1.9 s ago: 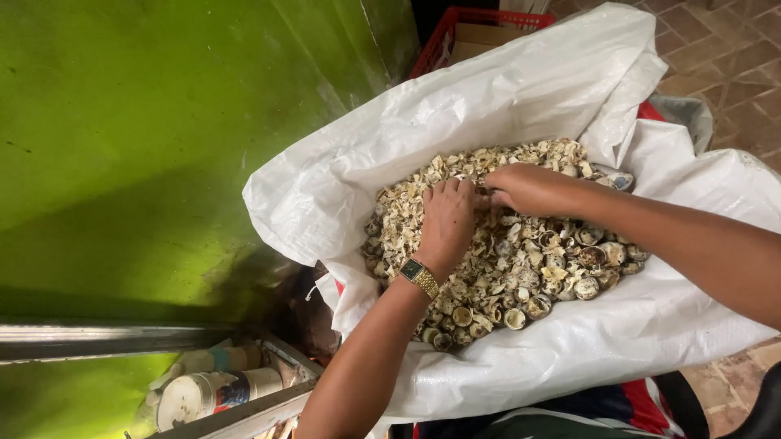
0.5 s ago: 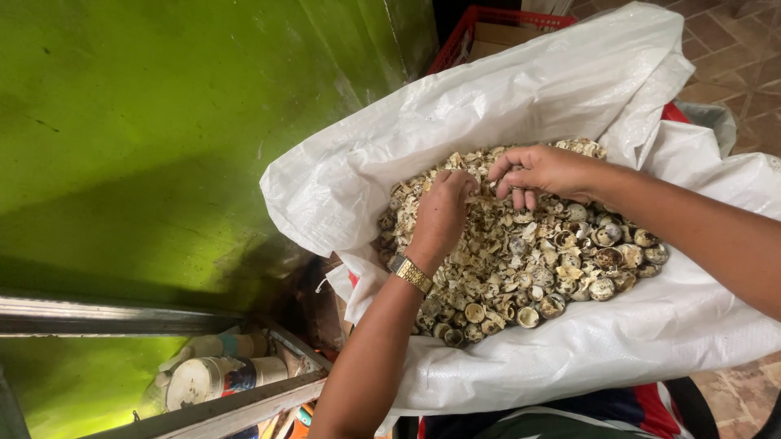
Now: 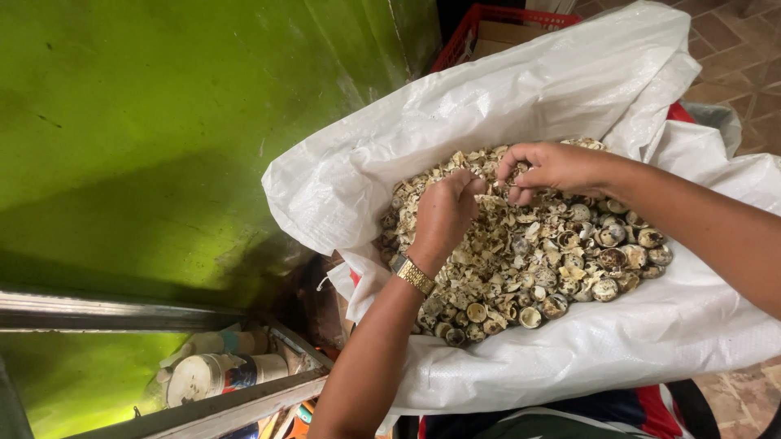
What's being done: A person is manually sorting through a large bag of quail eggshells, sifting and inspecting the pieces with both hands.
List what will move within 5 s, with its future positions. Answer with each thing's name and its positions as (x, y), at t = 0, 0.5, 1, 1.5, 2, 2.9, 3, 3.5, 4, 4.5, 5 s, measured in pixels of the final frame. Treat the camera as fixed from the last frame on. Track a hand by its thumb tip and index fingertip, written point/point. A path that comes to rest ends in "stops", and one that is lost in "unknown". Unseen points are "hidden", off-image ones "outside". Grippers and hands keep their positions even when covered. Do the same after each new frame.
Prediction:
left hand: (477, 187)/(483, 191) (472, 187)/(478, 171) (489, 183)/(473, 210) (455, 206)/(444, 201) (471, 211)/(483, 207) (471, 203)/(455, 189) (495, 248)/(476, 196) (490, 245)/(483, 191) (514, 238)/(497, 195) (497, 215)/(486, 218) (478, 182)/(463, 199)
right hand: (515, 182)/(502, 180) (514, 178)/(504, 177) (510, 169)/(502, 157) (499, 232)/(492, 234) (509, 166)/(495, 161) (536, 201)/(516, 191) (532, 200)/(515, 189) (522, 187)/(510, 181) (509, 187)/(497, 187) (526, 176)/(524, 176) (526, 173)/(528, 170)

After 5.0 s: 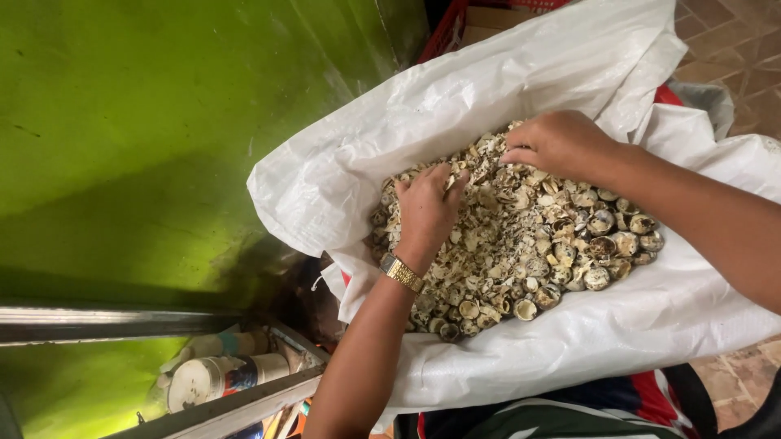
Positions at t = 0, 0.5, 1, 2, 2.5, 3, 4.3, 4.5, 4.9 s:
left hand: (465, 174)/(451, 192) (444, 174)/(440, 166) (446, 183)/(451, 169) (475, 170)/(457, 201) (479, 244)/(466, 213) (455, 193)/(454, 199) (402, 196)/(403, 197) (400, 197)/(396, 197) (446, 204)/(440, 190)
right hand: (514, 162)/(516, 160) (522, 222)/(483, 189) (519, 176)/(514, 171) (504, 180)/(490, 173) (503, 186)/(499, 188) (496, 186)/(478, 188) (473, 224)/(451, 215) (489, 252)/(469, 234) (498, 184)/(485, 190)

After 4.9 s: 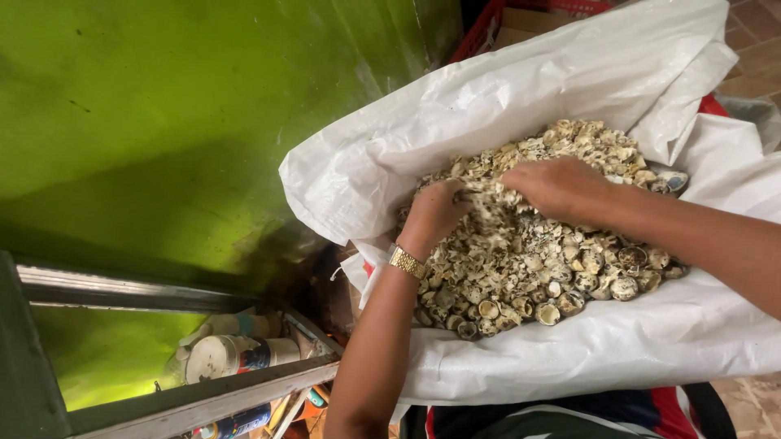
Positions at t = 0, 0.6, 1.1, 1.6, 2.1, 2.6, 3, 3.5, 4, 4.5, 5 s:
left hand: (470, 205)/(465, 192) (488, 185)/(485, 186) (489, 192)/(502, 200) (491, 180)/(498, 196) (500, 179)/(503, 203) (489, 170)/(495, 196) (469, 163)/(480, 187) (467, 161)/(470, 187) (470, 181)/(468, 187) (518, 189)/(497, 186) (501, 182)/(491, 180)
right hand: (525, 188)/(512, 194) (520, 180)/(507, 164) (499, 196)/(495, 185) (510, 190)/(484, 172) (511, 188)/(504, 185) (504, 190)/(523, 192) (512, 239)/(502, 233) (509, 202)/(508, 197) (505, 211)/(502, 209) (508, 180)/(505, 191) (511, 175)/(511, 172)

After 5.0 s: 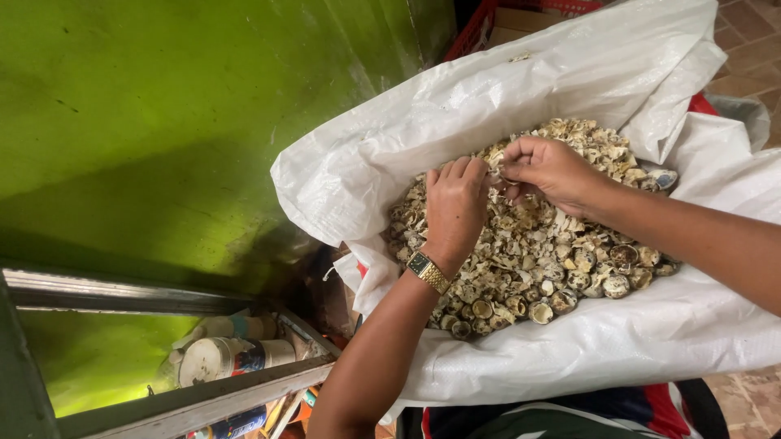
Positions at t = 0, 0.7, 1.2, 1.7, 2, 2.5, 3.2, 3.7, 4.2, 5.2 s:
left hand: (493, 181)/(484, 179) (490, 170)/(508, 186) (495, 168)/(494, 192) (480, 171)/(488, 188) (486, 159)/(509, 185) (480, 163)/(491, 189) (465, 156)/(461, 172) (454, 206)/(451, 201) (473, 192)/(469, 180) (486, 185)/(492, 182)
right hand: (503, 174)/(503, 171) (500, 168)/(510, 176) (504, 171)/(499, 172) (494, 181)/(478, 158) (504, 166)/(504, 166) (493, 174)/(488, 162) (505, 175)/(510, 180) (513, 219)/(507, 204) (510, 173)/(507, 174) (500, 182)/(492, 171)

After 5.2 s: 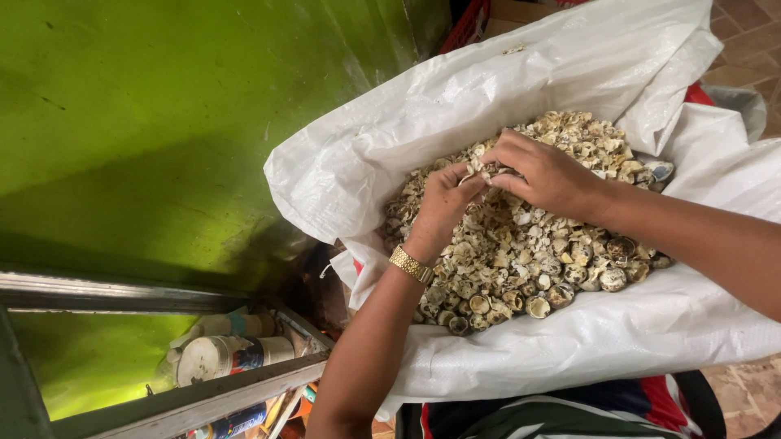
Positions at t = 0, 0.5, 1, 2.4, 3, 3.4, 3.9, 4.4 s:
left hand: (480, 181)/(485, 177) (480, 173)/(490, 189) (472, 162)/(464, 187) (447, 155)/(444, 180) (492, 213)/(481, 185) (492, 176)/(477, 192) (478, 192)/(480, 180) (481, 172)/(487, 191)
right hand: (493, 177)/(485, 167) (497, 176)/(510, 183) (496, 175)/(488, 174) (491, 290)/(469, 278) (499, 172)/(493, 173) (501, 150)/(488, 159) (496, 167)/(490, 176) (484, 178)/(483, 154)

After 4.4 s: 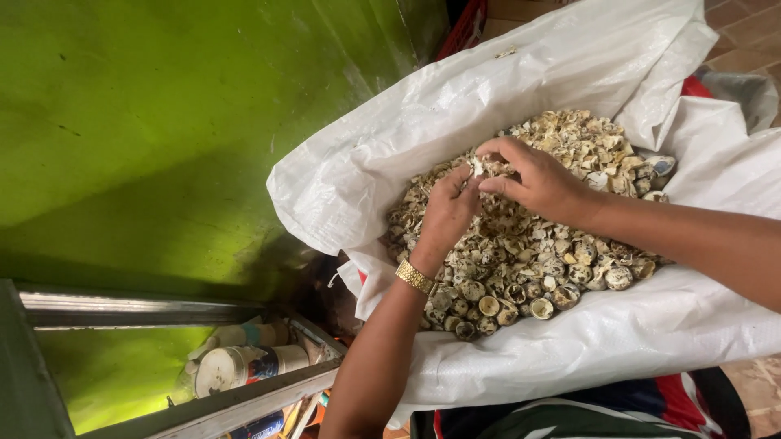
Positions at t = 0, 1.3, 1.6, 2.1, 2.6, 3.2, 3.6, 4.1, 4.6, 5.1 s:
left hand: (477, 176)/(485, 194) (458, 170)/(454, 164) (485, 180)/(480, 169) (495, 191)/(480, 169) (495, 196)/(477, 191) (499, 196)/(482, 201) (493, 183)/(485, 199) (503, 192)/(491, 206) (512, 200)/(497, 216) (507, 207)/(498, 208)
right hand: (479, 182)/(478, 158) (493, 267)/(491, 254) (496, 190)/(488, 185) (485, 179)/(483, 173) (487, 177)/(490, 188) (489, 178)/(491, 197) (491, 170)/(491, 189) (513, 97)/(516, 92) (482, 67)/(514, 67) (497, 66)/(499, 67)

